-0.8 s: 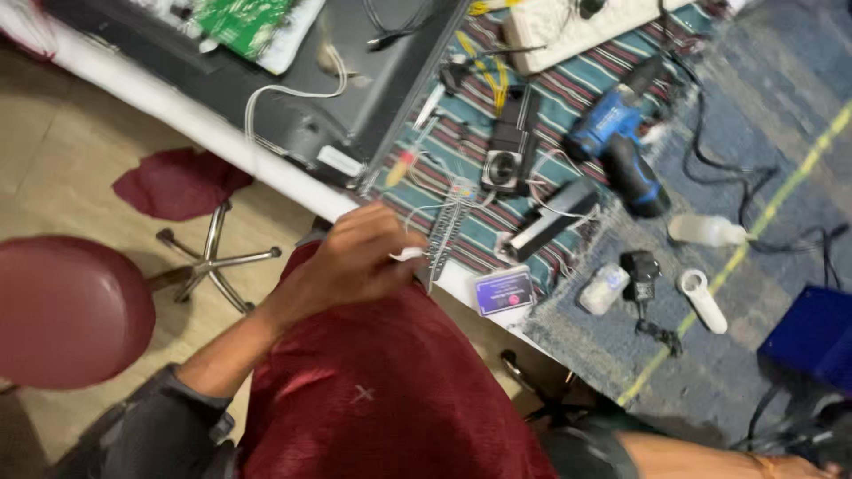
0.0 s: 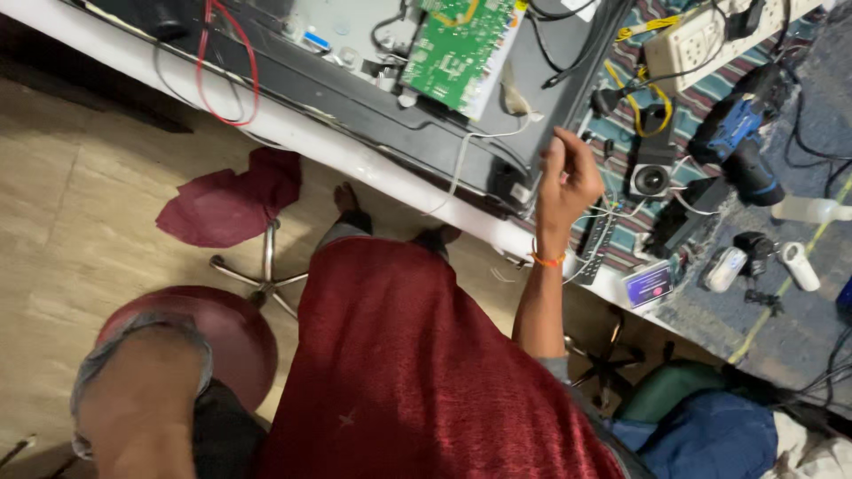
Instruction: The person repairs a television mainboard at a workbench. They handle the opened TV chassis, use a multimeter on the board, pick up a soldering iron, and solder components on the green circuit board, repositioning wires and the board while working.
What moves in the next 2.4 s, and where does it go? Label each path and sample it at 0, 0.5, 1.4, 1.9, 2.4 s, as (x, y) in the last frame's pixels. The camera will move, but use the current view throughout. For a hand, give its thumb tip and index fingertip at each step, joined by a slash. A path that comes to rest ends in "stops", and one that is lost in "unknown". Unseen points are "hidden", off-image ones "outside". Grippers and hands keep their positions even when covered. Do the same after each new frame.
white cable with connector: (467, 137) (475, 140) (480, 152) stops
red and black multimeter leads: (224, 60) (224, 60) (258, 59) stops
right hand: (562, 143)/(563, 133) (523, 131)/(522, 123) (507, 101)/(506, 95) (513, 105)/(514, 99) (510, 105)/(513, 99)

